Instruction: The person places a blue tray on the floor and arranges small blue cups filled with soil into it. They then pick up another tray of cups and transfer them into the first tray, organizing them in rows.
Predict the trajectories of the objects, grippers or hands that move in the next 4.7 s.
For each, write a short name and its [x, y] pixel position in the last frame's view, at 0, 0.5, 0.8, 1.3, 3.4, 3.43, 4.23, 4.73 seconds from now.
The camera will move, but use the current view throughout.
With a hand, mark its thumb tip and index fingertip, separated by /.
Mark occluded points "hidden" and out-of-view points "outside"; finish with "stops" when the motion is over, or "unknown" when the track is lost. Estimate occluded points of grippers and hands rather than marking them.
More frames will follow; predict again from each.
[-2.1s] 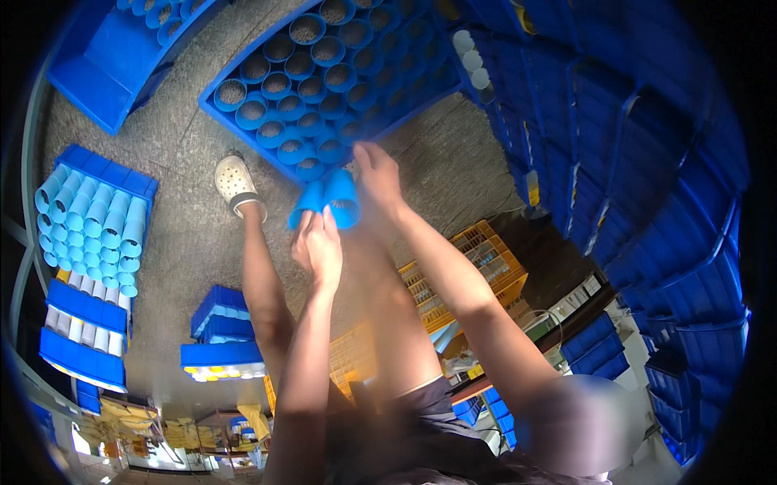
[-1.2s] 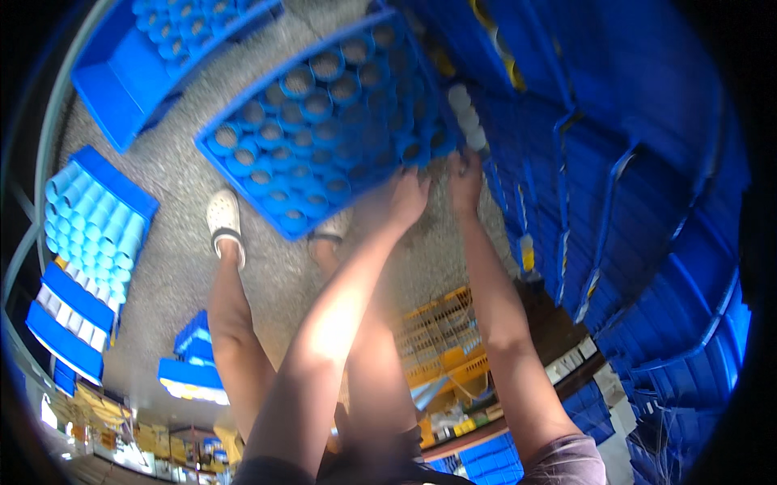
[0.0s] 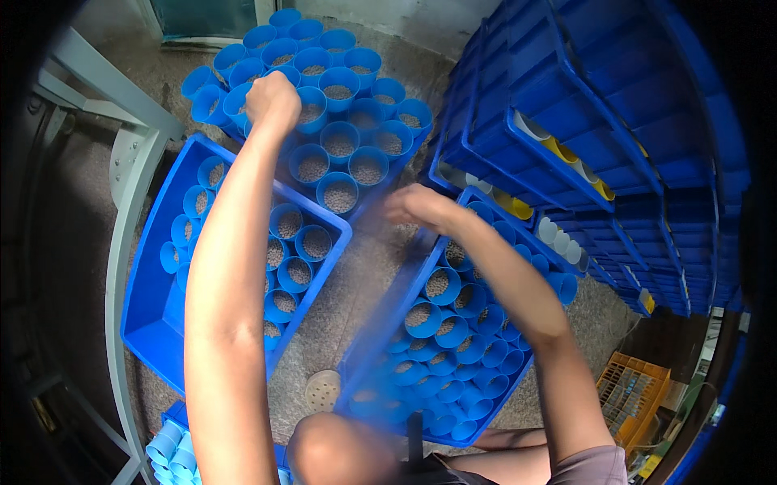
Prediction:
bunch of filled blue cups: [277, 103] [284, 100] [268, 98] [276, 112] [403, 353] [402, 353] hidden hidden
bunch of filled blue cups: [342, 67] [334, 63] [380, 164] [468, 397] [465, 413] [465, 413] hidden hidden
bunch of filled blue cups: hidden hidden hidden hidden hidden hidden [284, 41] [306, 48]
left hand: [283, 88]/[284, 90] [289, 88]/[291, 92] [287, 83]/[276, 82] [253, 103]/[252, 83] [406, 366]/[411, 348] [403, 363]/[410, 349] [223, 72]/[212, 57] [240, 64]/[242, 65]
right hand: [389, 206]/[387, 204] [345, 73]/[331, 62] [379, 48]/[373, 47] [484, 396]/[481, 380] [486, 385]/[495, 379] [517, 353]/[530, 344] [341, 105]/[335, 88] [295, 44]/[286, 38]

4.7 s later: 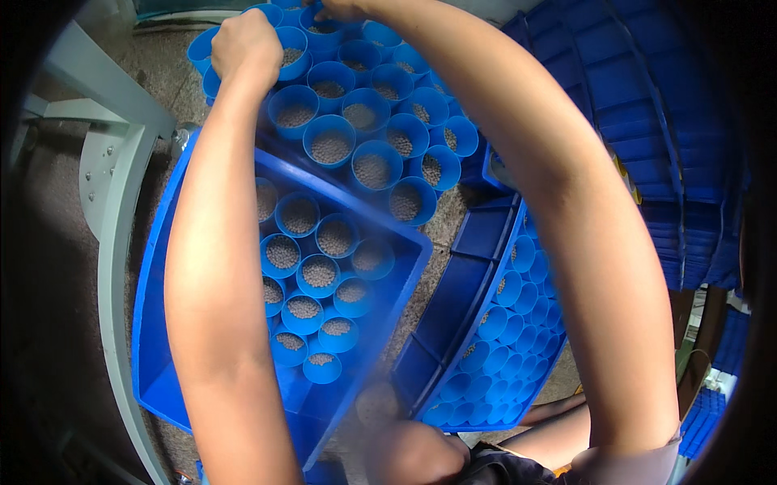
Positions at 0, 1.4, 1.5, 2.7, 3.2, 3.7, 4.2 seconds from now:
bunch of filled blue cups: [249, 55] [550, 228] [549, 229] hidden hidden [551, 238] [551, 238]
bunch of filled blue cups: [330, 22] [572, 268] [571, 269] hidden hidden [579, 269] [579, 269]
bunch of filled blue cups: hidden hidden [458, 204] [407, 155] [504, 245] [554, 335] [520, 307]
bunch of filled blue cups: hidden hidden [519, 145] [448, 105] [599, 188] [579, 347] [554, 327]
left hand: [255, 35]/[255, 36] [548, 228]/[554, 208] [546, 233]/[554, 215] [394, 156]/[389, 149] [413, 229]/[424, 196] [525, 340]/[542, 328] [511, 329]/[522, 310]
right hand: [314, 16]/[302, 9] [565, 266]/[566, 252] [564, 267]/[565, 253] [432, 108]/[413, 100] [566, 158]/[557, 141] [574, 352]/[574, 337] [547, 337]/[547, 326]

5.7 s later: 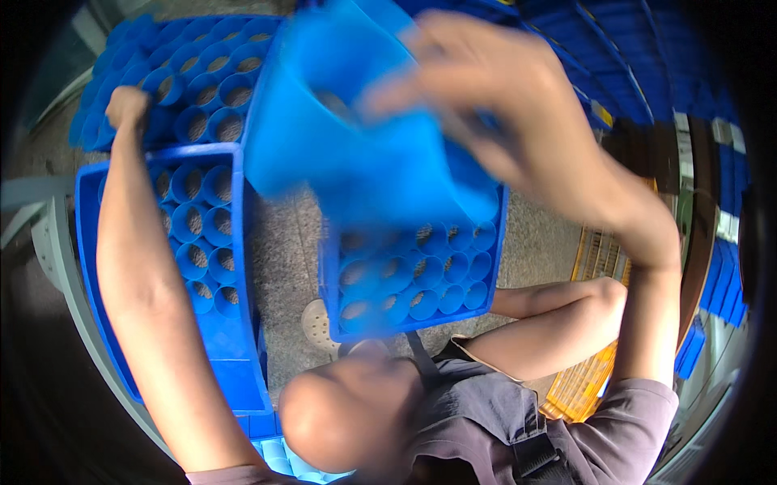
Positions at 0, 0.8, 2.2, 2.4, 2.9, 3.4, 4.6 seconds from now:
bunch of filled blue cups: [134, 103] [394, 270] [376, 264] stops
bunch of filled blue cups: [364, 121] [455, 258] stops
bunch of filled blue cups: hidden [125, 108] [101, 107] [106, 107] [108, 111] [104, 108] [416, 63]
bunch of filled blue cups: hidden hidden [127, 51] [125, 58] [191, 50] [422, 97] [497, 100]
left hand: [138, 93]/[133, 96] [375, 292]/[395, 276] [112, 94]/[106, 100] [104, 97]/[104, 102] [103, 97]/[105, 102] [89, 113]/[86, 104] [435, 83]/[434, 48]
right hand: [451, 113]/[385, 111] [465, 273]/[462, 252] [150, 44]/[131, 43] [132, 49]/[129, 47] [114, 31]/[119, 31] [483, 93]/[461, 63] [491, 101]/[486, 80]

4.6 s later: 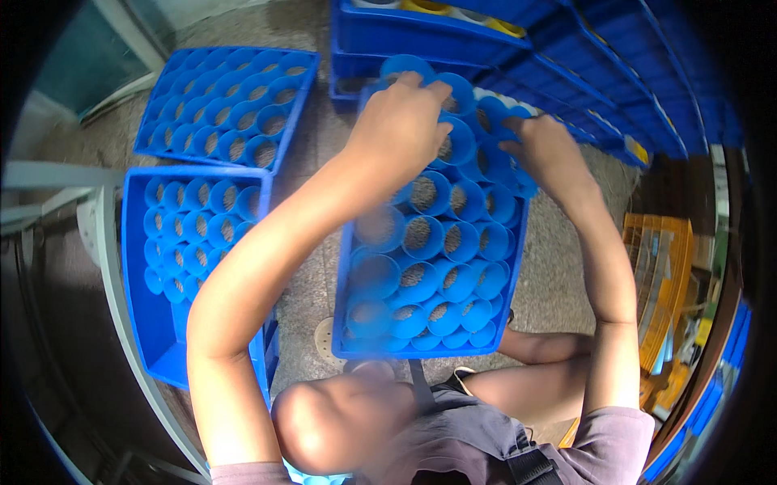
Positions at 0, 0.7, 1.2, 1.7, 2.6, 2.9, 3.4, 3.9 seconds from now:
bunch of filled blue cups: [427, 103] [416, 106] [409, 107] [409, 107] hidden hidden hidden hidden
bunch of filled blue cups: [255, 142] [250, 130] [257, 134] [248, 92] [414, 193] hidden hidden hidden
bunch of filled blue cups: [279, 82] [278, 80] [262, 69] [500, 247] [490, 222] [470, 194] hidden hidden
bunch of filled blue cups: hidden hidden hidden hidden [203, 133] [203, 133] [212, 122] [213, 118]
left hand: [439, 124]/[440, 89] [270, 123]/[258, 116] [271, 117]/[262, 122] [221, 103]/[227, 77] [433, 220]/[448, 191] [394, 180]/[388, 154] [218, 119]/[216, 113] [214, 118]/[216, 117]
right hand: [503, 140]/[500, 119] [300, 78]/[274, 85] [270, 49]/[272, 51] [528, 254]/[511, 235] [487, 239]/[483, 218] [502, 214]/[494, 187] [237, 78]/[220, 72] [244, 56]/[242, 58]

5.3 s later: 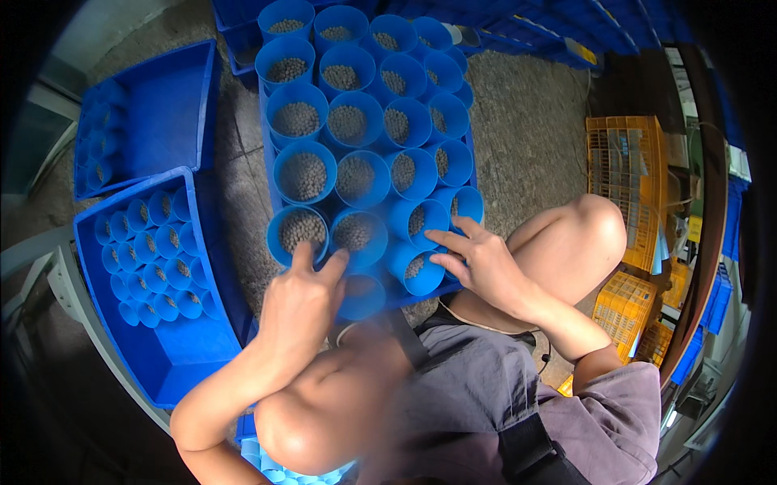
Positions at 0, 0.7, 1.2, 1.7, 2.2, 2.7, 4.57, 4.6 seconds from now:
bunch of filled blue cups: [431, 236] [365, 231] [365, 231] [365, 231] [365, 231] hidden hidden hidden
bunch of filled blue cups: [100, 160] [100, 160] [100, 160] [100, 160] [100, 160] [100, 160] [97, 123] [97, 118]
bunch of filled blue cups: [107, 103] [107, 103] [107, 103] [107, 103] [107, 103] [107, 103] [414, 52] [445, 49]
left hand: [336, 280]/[345, 252] [387, 448]/[400, 417] [349, 436]/[361, 411] [361, 444]/[368, 426] [374, 484]/[351, 452] [158, 238]/[148, 225] [86, 136]/[81, 132] [84, 134]/[80, 127]
right hand: [439, 258]/[434, 234] [384, 269]/[342, 200] [361, 279]/[322, 226] [365, 272]/[320, 214] [361, 265]/[322, 211] [362, 222]/[316, 161] [450, 48]/[419, 22] [481, 49]/[455, 21]

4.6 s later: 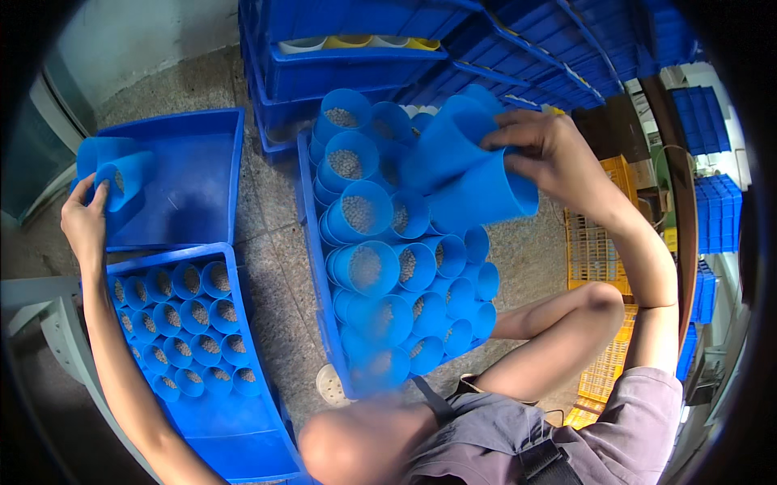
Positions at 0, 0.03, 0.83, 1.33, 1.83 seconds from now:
blue plastic tray: [170, 182] [170, 182] [170, 182] [159, 183] [133, 130]
bunch of filled blue cups: [113, 172] [116, 167] [343, 124] [342, 116] [342, 116]
bunch of filled blue cups: [467, 164] [483, 156] [444, 136] stops
left hand: [101, 183]/[95, 176] [102, 180]/[96, 171] [371, 144]/[362, 113] [228, 192]/[205, 190] [181, 152]/[171, 148]
right hand: [495, 162]/[474, 139] [510, 157]/[491, 133] [454, 154]/[443, 131] [553, 226]/[547, 196] [532, 243]/[527, 239]

